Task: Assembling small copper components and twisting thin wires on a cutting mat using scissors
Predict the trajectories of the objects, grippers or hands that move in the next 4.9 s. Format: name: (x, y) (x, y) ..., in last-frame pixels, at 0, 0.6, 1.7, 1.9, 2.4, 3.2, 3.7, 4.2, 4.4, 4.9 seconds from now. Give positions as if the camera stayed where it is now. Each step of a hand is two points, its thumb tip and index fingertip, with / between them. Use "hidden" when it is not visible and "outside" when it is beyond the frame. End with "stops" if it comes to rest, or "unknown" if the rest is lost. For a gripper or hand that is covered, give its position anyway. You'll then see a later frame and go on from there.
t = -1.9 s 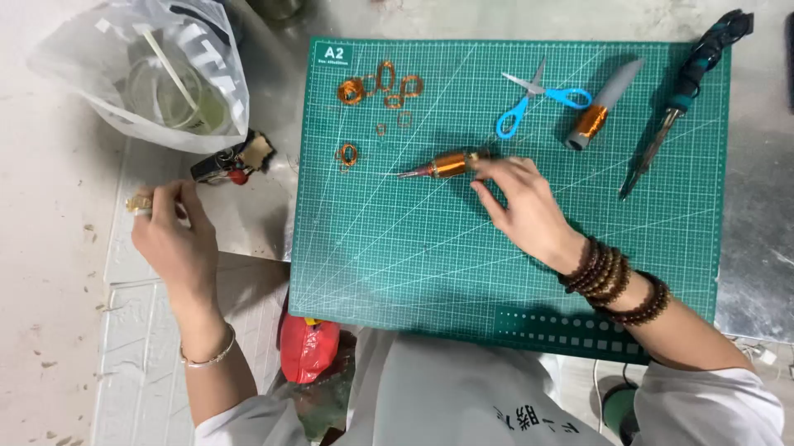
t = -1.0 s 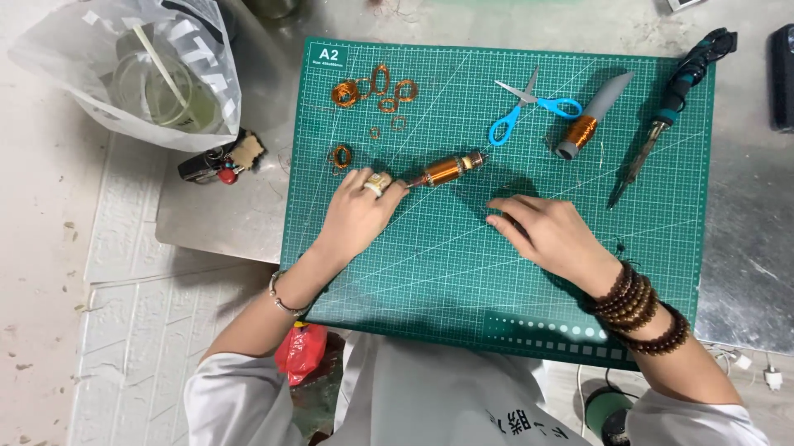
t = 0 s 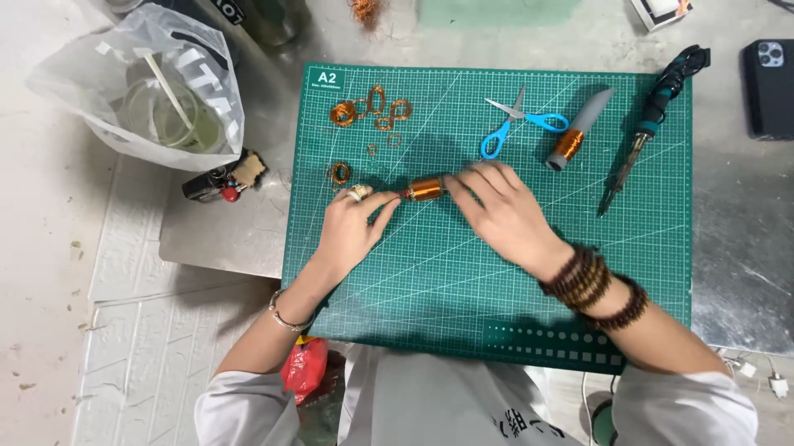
left hand: (396, 202)/(396, 200) (384, 197)/(387, 199) (392, 201)/(399, 201) (387, 200)/(391, 192) (381, 200)/(388, 191) (381, 206)/(385, 191) (435, 184)/(438, 170) (474, 185)/(474, 182) (465, 184)/(470, 186) (432, 192)/(426, 164)
right hand: (456, 192)/(448, 185) (456, 193)/(450, 188) (474, 192)/(472, 182) (463, 185)/(473, 191) (464, 181)/(473, 197) (466, 177)/(470, 184) (490, 175)/(497, 183) (500, 186)/(504, 195) (502, 187)/(505, 195) (508, 185)/(511, 192)

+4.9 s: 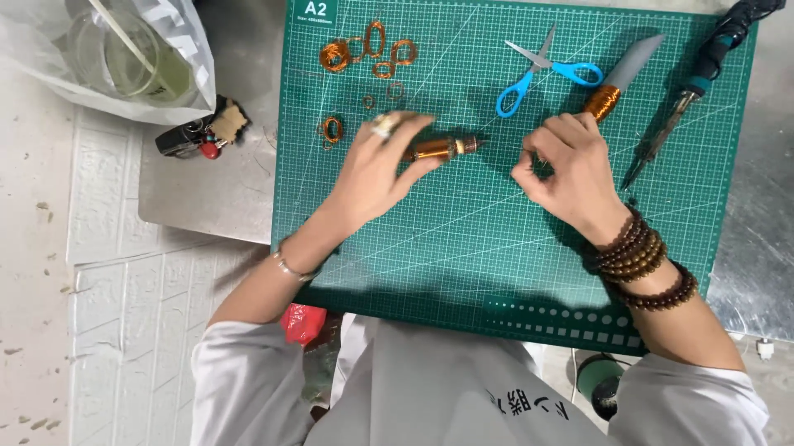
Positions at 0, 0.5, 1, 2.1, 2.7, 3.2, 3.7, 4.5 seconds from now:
left hand: (437, 157)/(432, 123) (375, 160)/(374, 162) (343, 164)/(343, 168) (310, 172)/(305, 176) (455, 145)/(453, 134) (475, 147)/(475, 141) (476, 146)/(478, 142) (482, 145)/(479, 145)
right hand: (526, 150)/(529, 159) (499, 143)/(498, 145) (474, 145)/(481, 146) (478, 142)/(481, 138) (478, 150)/(477, 129) (490, 144)/(482, 130) (515, 132)/(499, 130) (544, 440)/(519, 420)

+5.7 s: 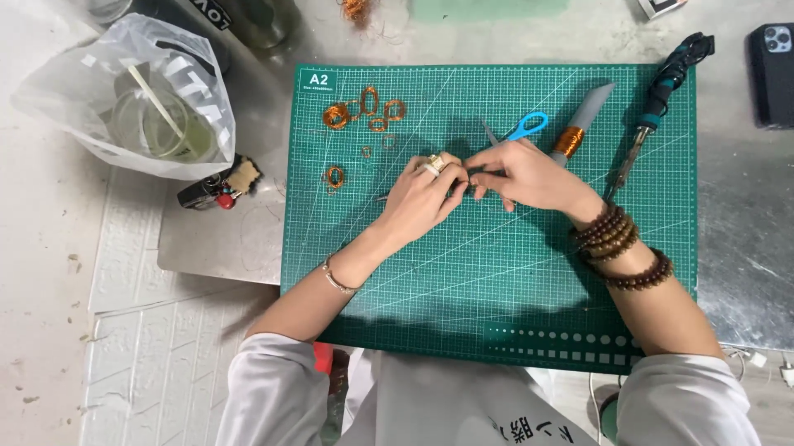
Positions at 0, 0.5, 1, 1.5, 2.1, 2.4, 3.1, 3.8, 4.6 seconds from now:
right hand: (474, 181)/(460, 182) (472, 184)/(463, 186) (472, 175)/(473, 176) (471, 177)/(469, 173) (471, 180)/(468, 179) (470, 178)/(468, 179) (475, 181)/(477, 180) (496, 168)/(493, 164) (470, 165)/(471, 162)

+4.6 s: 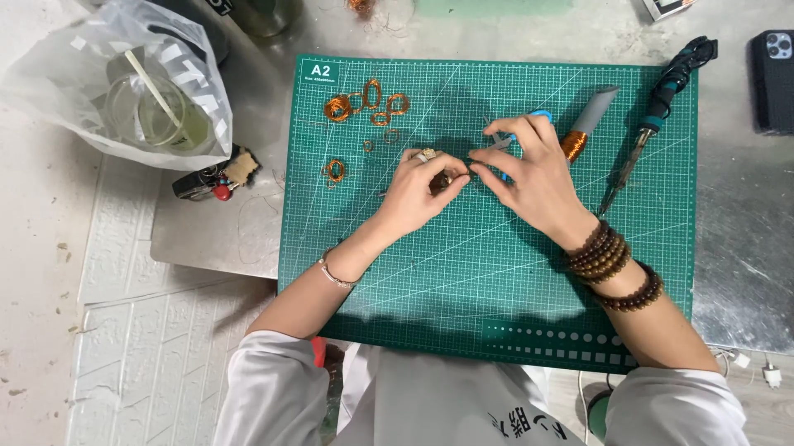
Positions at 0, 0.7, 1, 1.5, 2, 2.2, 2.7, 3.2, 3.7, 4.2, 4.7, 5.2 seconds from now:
right hand: (475, 161)/(476, 158) (468, 187)/(468, 181) (472, 184)/(468, 184) (489, 172)/(483, 173) (480, 179)/(477, 178) (488, 176)/(488, 178) (492, 174)/(489, 176) (495, 167)/(489, 170) (504, 162)/(496, 168) (487, 178)/(486, 173) (476, 179)/(472, 179) (476, 179)/(475, 177)

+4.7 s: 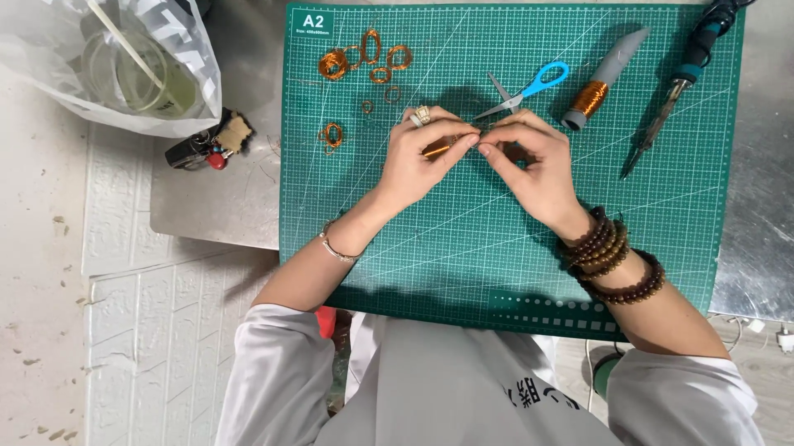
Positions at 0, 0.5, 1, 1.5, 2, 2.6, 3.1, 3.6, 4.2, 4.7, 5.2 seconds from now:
thin wire strand: (480, 139) (481, 137) (479, 139) (482, 136) (497, 130) (490, 142) (482, 167) (483, 169) (561, 109) (575, 123) (563, 135)
left hand: (474, 137)/(476, 133) (474, 141)/(476, 136) (472, 142)/(476, 142) (472, 144)/(480, 136) (480, 155)/(486, 140) (477, 151)/(479, 149) (477, 172)/(466, 174) (477, 179)/(477, 179) (464, 170)/(460, 173) (459, 159)/(453, 166) (480, 169)/(475, 171)
right hand: (485, 141)/(481, 141) (486, 141)/(485, 139) (486, 140)/(484, 139) (488, 136)/(484, 131) (511, 126)/(505, 121) (581, 107)/(584, 119) (586, 111)/(579, 114) (501, 159)/(492, 155) (574, 102)/(575, 103) (573, 125)/(589, 109) (566, 136)/(574, 135)

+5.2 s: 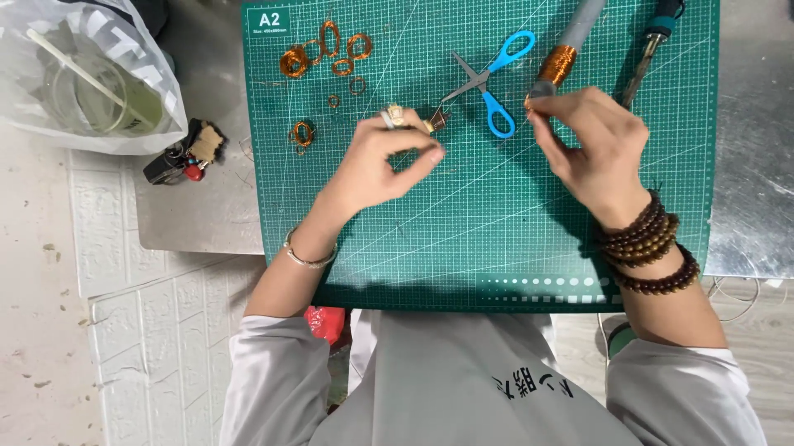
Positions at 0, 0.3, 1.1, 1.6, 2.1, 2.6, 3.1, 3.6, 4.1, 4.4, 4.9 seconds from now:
thin wire strand: (526, 109) (504, 147) (509, 120) (510, 110) (501, 116) (500, 122) (498, 128) (501, 119) (503, 113) (512, 107) (526, 103)
left hand: (443, 154)/(440, 156) (485, 157)/(491, 138) (506, 132)/(513, 119) (485, 121)/(502, 110) (489, 120)/(490, 110) (493, 130)/(499, 128) (491, 133)/(495, 132) (480, 125)/(488, 124) (482, 120)/(492, 118) (488, 129)/(497, 118) (481, 131)/(486, 125)
right hand: (530, 110)/(537, 107) (512, 118)/(512, 119) (514, 121)/(510, 122) (522, 116)/(522, 115) (522, 122)/(512, 125) (507, 125)/(506, 126) (502, 127)/(499, 133) (517, 118)/(510, 121) (519, 116)/(513, 112) (520, 115)/(514, 113) (544, 104)/(538, 107)

